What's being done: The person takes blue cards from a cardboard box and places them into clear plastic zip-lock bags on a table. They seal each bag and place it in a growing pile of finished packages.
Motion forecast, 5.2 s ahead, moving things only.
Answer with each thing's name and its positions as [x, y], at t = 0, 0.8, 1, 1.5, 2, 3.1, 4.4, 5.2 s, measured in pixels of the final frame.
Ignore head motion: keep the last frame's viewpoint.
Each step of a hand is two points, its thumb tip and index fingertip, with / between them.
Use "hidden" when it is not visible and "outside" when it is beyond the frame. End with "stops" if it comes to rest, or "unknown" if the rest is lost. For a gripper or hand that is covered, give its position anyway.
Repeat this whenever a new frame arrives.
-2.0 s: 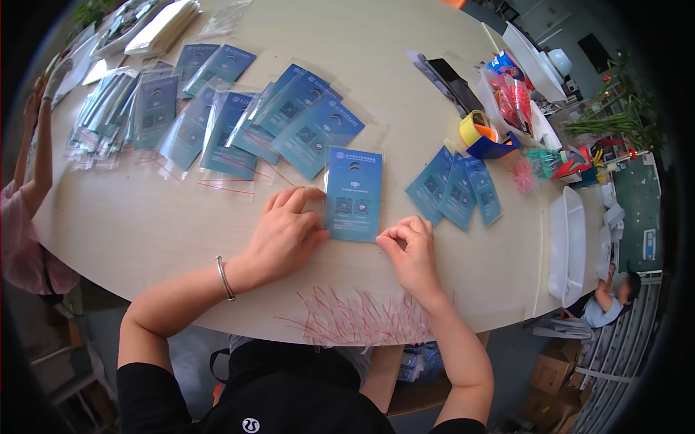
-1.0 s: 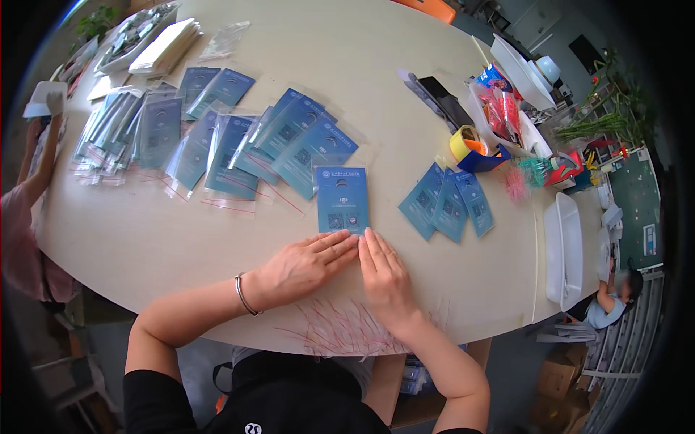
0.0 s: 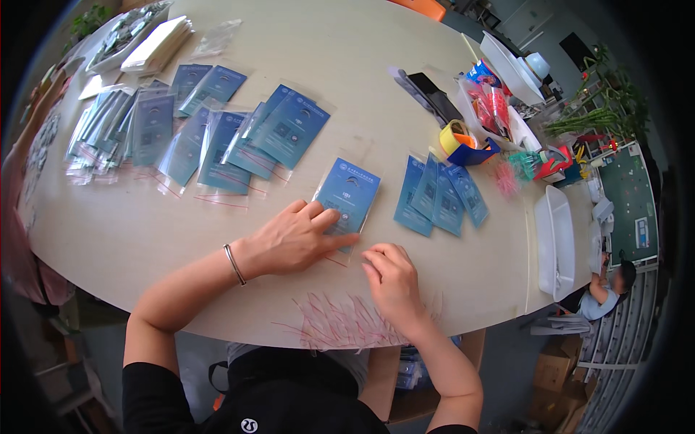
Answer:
blue card in clear bag: [345, 199] [331, 197] [324, 195] [327, 198] [329, 200] [333, 204] [331, 202] [410, 202]
blue card in clear bag: [293, 128] [293, 128] [293, 128] [293, 128] [293, 128] [293, 128] [293, 128] [320, 148]
red-lined adhesive backing strip: [332, 258] [327, 297] [439, 302] hidden hidden hidden hidden hidden
left hand: [330, 252]/[355, 238] [328, 245]/[354, 219] [325, 243]/[348, 216] [325, 246]/[349, 211] [327, 249]/[338, 235] [305, 247]/[299, 241] [312, 258]/[336, 236] [318, 211]/[330, 181]
right hand: [365, 268]/[364, 255] [356, 301]/[361, 299] [445, 310]/[449, 311] [429, 296]/[436, 284] [358, 251]/[358, 244] [357, 250]/[364, 248] [360, 241]/[367, 236] [418, 253]/[423, 235]

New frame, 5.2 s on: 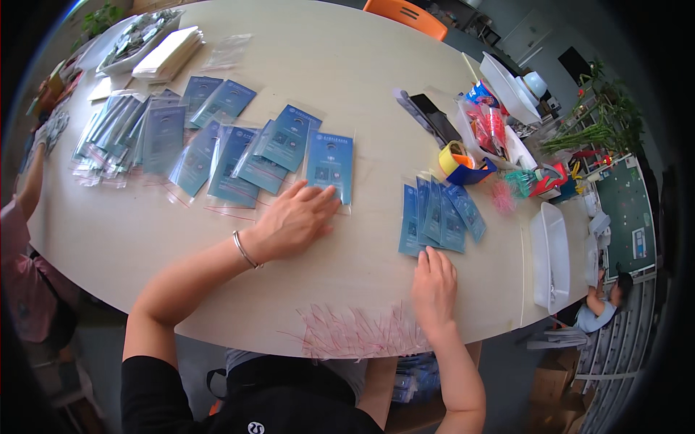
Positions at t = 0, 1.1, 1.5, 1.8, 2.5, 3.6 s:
blue card in clear bag: [330, 168] [325, 212] [329, 212] [330, 214] [330, 218] [337, 223]
red-lined adhesive backing strip: hidden [337, 269] [442, 309] [426, 343] hidden hidden
left hand: [323, 226]/[335, 199] [331, 257]/[348, 229] [326, 256]/[346, 227] [324, 256]/[345, 227] [330, 263]/[341, 245] [307, 261]/[302, 256]
right hand: [417, 269]/[422, 251] [353, 274]/[358, 271] [449, 322]/[454, 324] [433, 352]/[437, 353] [357, 264]/[359, 251] [358, 261]/[364, 264]

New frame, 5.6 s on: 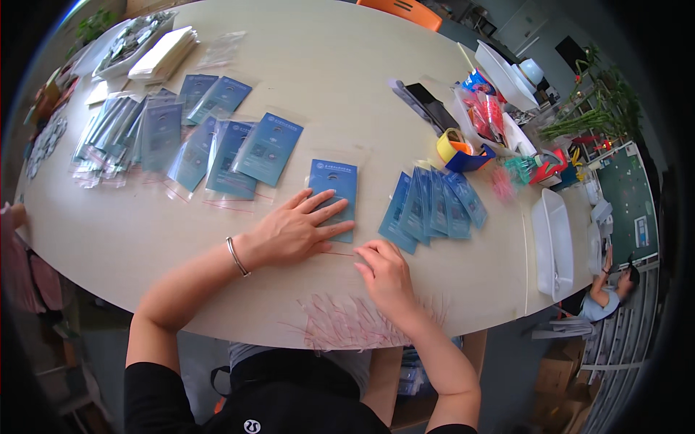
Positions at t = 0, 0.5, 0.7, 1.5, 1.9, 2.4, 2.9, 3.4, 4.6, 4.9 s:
blue card in clear bag: [331, 200] [329, 205] [323, 204] [326, 208] [330, 208] [336, 213] [336, 213] [335, 215] [330, 204] [358, 206]
red-lined adhesive backing strip: [338, 254] [335, 292] [428, 297] hidden hidden hidden hidden hidden hidden hidden
left hand: [329, 248]/[352, 224] [332, 255]/[350, 224] [327, 253]/[345, 221] [328, 262]/[344, 220] [334, 266]/[351, 230] [311, 264]/[305, 252] [309, 257]/[306, 251] [304, 252]/[298, 248] [315, 268]/[336, 244] [287, 250]/[295, 218]
right hand: [359, 266]/[358, 251] [360, 300]/[365, 297] [431, 316]/[436, 315] [377, 263]/[380, 246] [362, 255]/[360, 253] [358, 260]/[362, 255] [358, 258]/[365, 253] [355, 257]/[362, 256] [350, 263]/[347, 239] [359, 272]/[375, 238]

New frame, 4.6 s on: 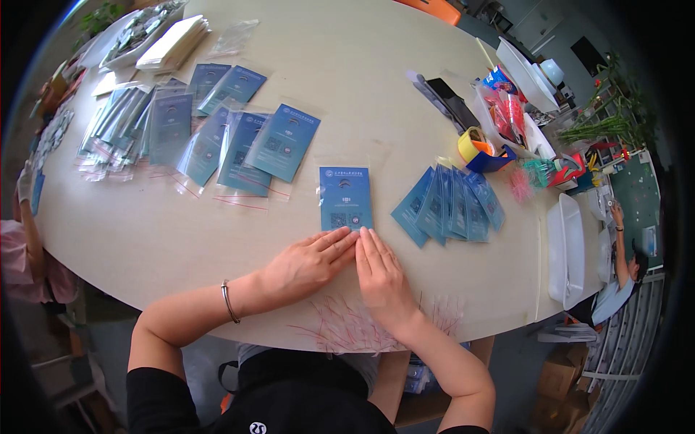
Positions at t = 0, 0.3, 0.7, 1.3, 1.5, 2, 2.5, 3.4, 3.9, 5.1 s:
blue card in clear bag: [346, 202] [375, 204] [407, 209] stops
blue card in clear bag: [285, 142] [285, 142] [344, 188] [355, 201] [344, 204] [334, 203] [336, 203] [337, 207] [349, 209] [349, 213]
red-lined adhesive backing strip: hidden hidden hidden [346, 258] [350, 260] [386, 291] [430, 330] hidden hidden hidden
left hand: [328, 268]/[351, 244] [299, 248]/[308, 215] [329, 255]/[339, 224] [342, 247]/[362, 231] [344, 251]/[367, 231] [343, 252]/[362, 223] [337, 249]/[360, 219] [336, 263]/[348, 234] [316, 258]/[313, 249] [316, 255]/[312, 245]
right hand: [365, 263]/[362, 238] [374, 272]/[391, 237] [393, 268]/[399, 244] [372, 270]/[371, 256] [370, 267]/[372, 257] [405, 305]/[410, 304] [439, 342]/[442, 341] [374, 252]/[373, 248] [370, 254]/[374, 253] [370, 259]/[376, 259]

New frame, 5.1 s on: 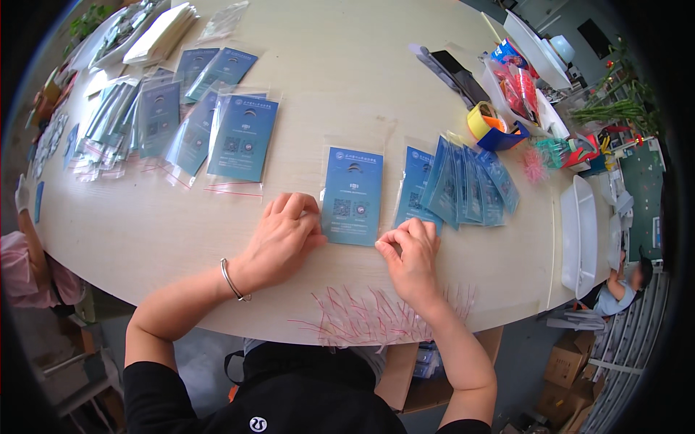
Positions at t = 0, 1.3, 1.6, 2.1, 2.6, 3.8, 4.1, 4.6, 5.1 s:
blue card in clear bag: [352, 196] [375, 186] [423, 190] stops
blue card in clear bag: [243, 138] [243, 138] [248, 137] [335, 180] [345, 194] stops
blue card in clear bag: hidden hidden [223, 129] [308, 150] [250, 153] stops
red-lined adhesive backing strip: [235, 192] [235, 192] [269, 210] [327, 238] [346, 255] [466, 312] hidden hidden hidden
left hand: [317, 242]/[313, 231] [301, 254]/[320, 223] [275, 218]/[271, 174] [310, 227]/[302, 168] [322, 233]/[338, 190] unknown
right hand: [376, 245]/[382, 244] [390, 258]/[395, 224] [425, 248]/[433, 221] [336, 247]/[345, 195] [370, 246]/[364, 210] [474, 318]/[478, 320] [457, 294]/[459, 284] [386, 248]/[385, 229] [373, 247]/[375, 242]

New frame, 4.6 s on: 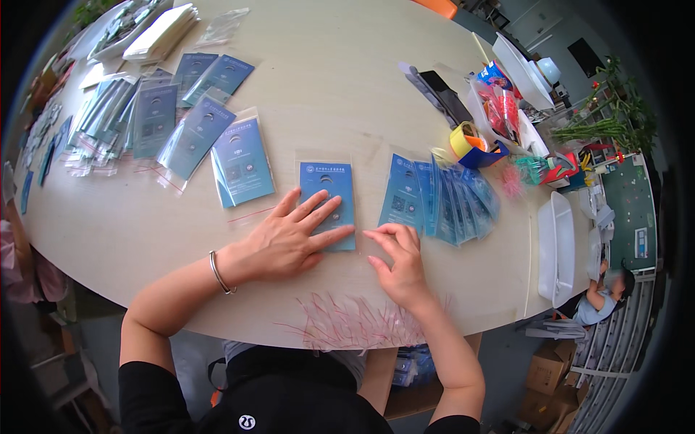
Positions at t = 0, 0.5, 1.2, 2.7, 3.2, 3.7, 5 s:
blue card in clear bag: [327, 205] [328, 206] [335, 210] [358, 198] [396, 204] stops
blue card in clear bag: [242, 162] [242, 162] [242, 162] [242, 162] [307, 213] [309, 209] [308, 207]
red-lined adhesive backing strip: [251, 215] [251, 215] [251, 215] hidden [320, 272] [328, 269] hidden
left hand: [319, 253]/[349, 226] [314, 259]/[332, 232] [300, 254]/[293, 245] [259, 248]/[278, 217] [305, 254]/[327, 232] [314, 258]/[340, 241] [312, 255]/[333, 228]
right hand: [369, 258]/[368, 239] [356, 256]/[358, 252] [352, 256]/[359, 256] [374, 263]/[374, 235] [360, 254]/[355, 240] [352, 267]/[354, 260] [402, 273]/[408, 263]

